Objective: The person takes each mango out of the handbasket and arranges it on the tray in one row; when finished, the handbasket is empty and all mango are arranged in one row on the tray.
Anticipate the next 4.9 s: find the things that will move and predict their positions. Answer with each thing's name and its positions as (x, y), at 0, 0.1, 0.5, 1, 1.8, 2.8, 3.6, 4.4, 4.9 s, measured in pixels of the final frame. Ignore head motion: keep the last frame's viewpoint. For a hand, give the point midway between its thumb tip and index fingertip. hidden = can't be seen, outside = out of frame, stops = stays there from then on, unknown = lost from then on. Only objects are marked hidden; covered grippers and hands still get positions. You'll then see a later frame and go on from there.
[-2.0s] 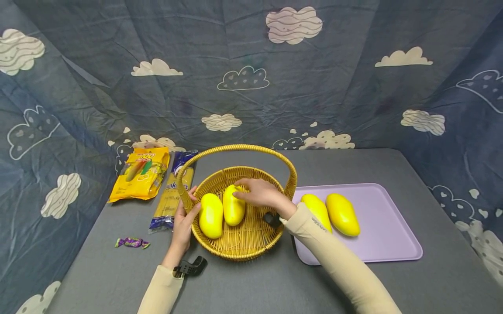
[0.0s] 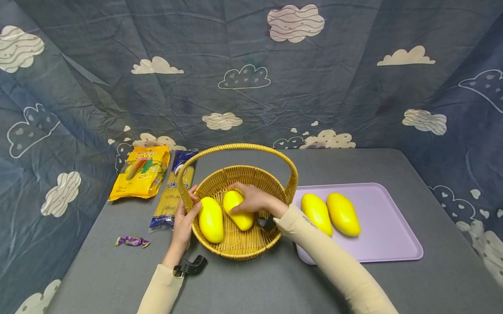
yellow mango: (238, 210) (239, 211) (241, 213) (244, 212) (244, 210) (249, 206) (273, 214) (317, 210) (347, 200)
right hand: (237, 200) (237, 201) (238, 203) (240, 203) (241, 198) (248, 194) (275, 205) (322, 201) (354, 189)

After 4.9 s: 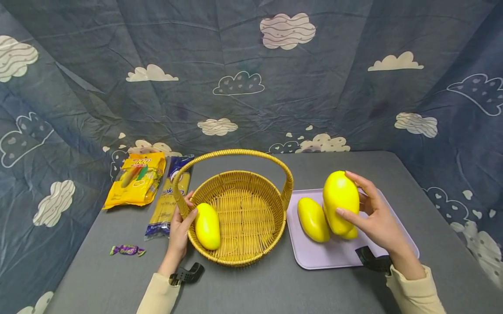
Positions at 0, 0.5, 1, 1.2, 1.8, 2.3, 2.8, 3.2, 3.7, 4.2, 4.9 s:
yellow mango: (341, 202) (361, 191) (365, 197) (366, 198) (365, 205) (362, 208) stops
right hand: (348, 192) (368, 183) (374, 184) (374, 187) (371, 193) (367, 195) stops

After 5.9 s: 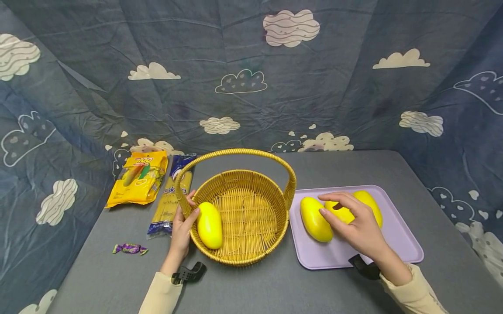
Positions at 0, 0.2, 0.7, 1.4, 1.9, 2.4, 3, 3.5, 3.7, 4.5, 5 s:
right hand: (328, 206) (313, 208) (271, 212) (233, 207) (227, 204) (224, 212) (222, 214) (220, 215) stops

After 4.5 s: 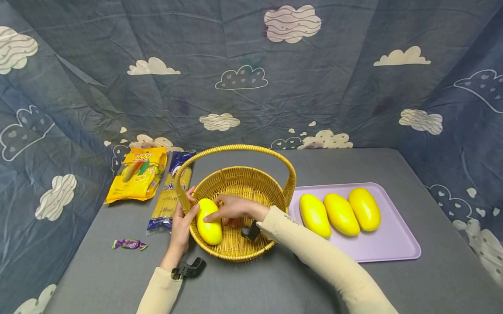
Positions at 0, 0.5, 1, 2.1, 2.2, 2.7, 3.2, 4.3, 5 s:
yellow mango: (209, 222) (210, 222) (221, 219) (227, 216) (227, 214) (229, 206) (236, 203) (273, 210) (316, 201)
right hand: (217, 213) (217, 212) (223, 210) (226, 208) (226, 206) (230, 195) (238, 193) (279, 205) (324, 193)

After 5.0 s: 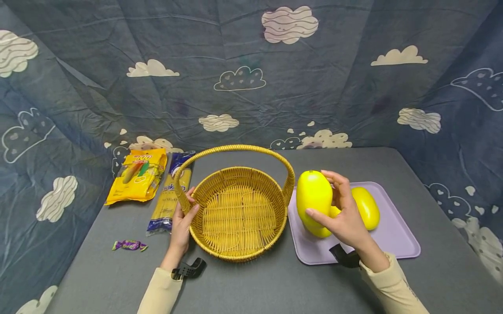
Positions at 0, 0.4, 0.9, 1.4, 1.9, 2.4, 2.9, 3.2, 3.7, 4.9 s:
yellow mango: (314, 200) (336, 193) (362, 188) (382, 188) (392, 189) (394, 194) (391, 197) (393, 199) (390, 204) (387, 208)
right hand: (322, 192) (345, 184) (372, 179) (393, 180) (404, 182) (404, 185) (401, 188) (403, 189) (402, 195) (399, 199)

